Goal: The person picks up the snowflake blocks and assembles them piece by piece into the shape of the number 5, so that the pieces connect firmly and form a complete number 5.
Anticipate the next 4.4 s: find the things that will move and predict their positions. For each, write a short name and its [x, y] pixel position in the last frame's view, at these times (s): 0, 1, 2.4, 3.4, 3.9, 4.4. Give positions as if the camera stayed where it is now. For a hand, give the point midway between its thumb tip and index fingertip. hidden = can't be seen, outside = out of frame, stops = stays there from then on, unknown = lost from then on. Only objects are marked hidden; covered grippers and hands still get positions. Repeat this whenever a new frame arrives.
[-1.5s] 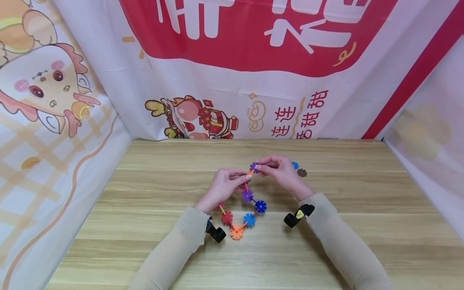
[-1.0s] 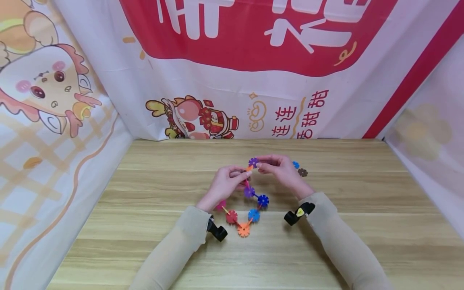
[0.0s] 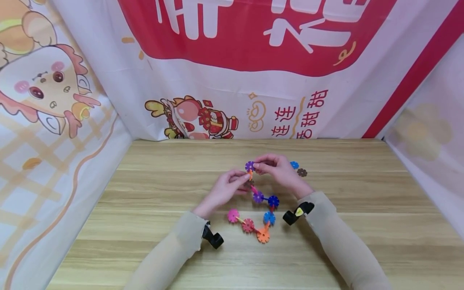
green snowflake block: hidden [271, 158] [263, 160] [256, 165] stops
right hand: [250, 163] [281, 153] [261, 158] [255, 165] stops

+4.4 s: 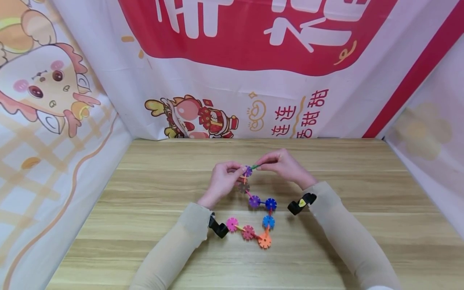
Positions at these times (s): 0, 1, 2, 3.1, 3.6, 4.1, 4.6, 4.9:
right hand: [253, 166] [253, 167] [251, 163] [249, 161] [248, 162] [270, 153] [278, 161] [278, 161]

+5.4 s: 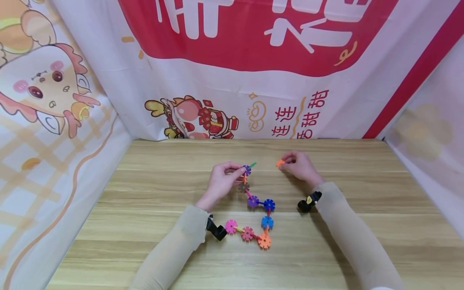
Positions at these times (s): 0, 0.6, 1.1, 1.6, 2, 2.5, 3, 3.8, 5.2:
multicolored snowflake block chain: [253, 201] [253, 202] [253, 202] [254, 202] [254, 202] [255, 203] [256, 202] [266, 201] [257, 204]
green snowflake block: [252, 165] [253, 165] [253, 166] [254, 166] [254, 166] [254, 167] [253, 165] [250, 169] [241, 174]
orange snowflake block: [280, 164] [271, 160] [263, 160] [262, 161] [260, 161] [260, 162] [258, 159] [252, 161] [244, 166]
right hand: [277, 163] [268, 158] [261, 157] [259, 157] [258, 158] [257, 159] [256, 156] [251, 159] [258, 160]

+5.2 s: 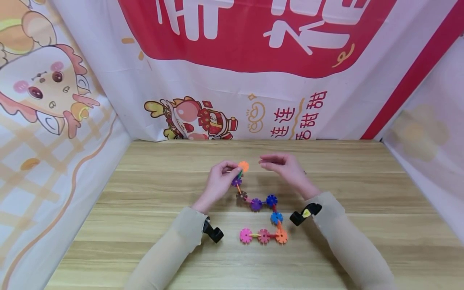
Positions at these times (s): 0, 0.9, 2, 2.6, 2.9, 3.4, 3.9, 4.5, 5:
blue snowflake block: hidden [288, 168] [269, 164] [260, 164] [259, 165] [257, 166] stops
right hand: [258, 160] [285, 166] [265, 162] [259, 163] [258, 165] [255, 166] stops

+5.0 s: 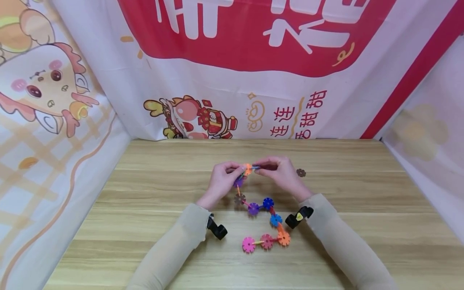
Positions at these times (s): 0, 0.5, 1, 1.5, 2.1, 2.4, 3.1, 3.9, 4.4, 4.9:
brown snowflake block: [301, 172] [301, 172] [300, 172] [299, 172] [298, 170] [291, 167] [271, 165] [265, 167] [264, 166] [265, 160]
right hand: [252, 168] [286, 164] [298, 171] [297, 172] [296, 169] [288, 166] [270, 164] [263, 165] [262, 165] [266, 163]

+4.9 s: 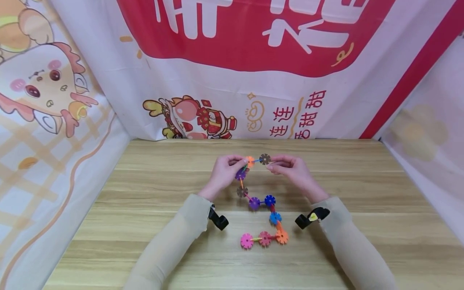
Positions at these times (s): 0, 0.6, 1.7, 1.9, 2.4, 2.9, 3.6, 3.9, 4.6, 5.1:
multicolored snowflake block chain: [254, 203] [252, 192] [252, 195] [252, 194] [251, 196] [251, 192] [254, 189] [252, 184] [252, 174] [253, 173]
green snowflake block: [245, 169] [244, 159] hidden hidden hidden [240, 176] [251, 196] [251, 203] [251, 197] [252, 196]
orange snowflake block: [250, 162] [249, 151] [246, 165] [246, 165] [247, 168] [248, 174] [255, 194] [258, 204] stops
blue snowflake block: [257, 160] [256, 151] [252, 164] [252, 165] [253, 167] [253, 173] [266, 197] [266, 203] [263, 204] [261, 205]
brown snowflake block: [265, 160] [262, 150] [257, 165] [257, 165] [259, 169] [260, 174] [270, 193] [274, 201] [272, 204] [266, 207]
left hand: [244, 160] [243, 150] [241, 160] [241, 160] [242, 163] [243, 168] [247, 180] [247, 185] [239, 170] [234, 157]
right hand: [266, 162] [267, 178] [263, 223] [262, 221] [262, 205] [263, 181] [269, 154] [270, 148] [267, 150] [260, 149]

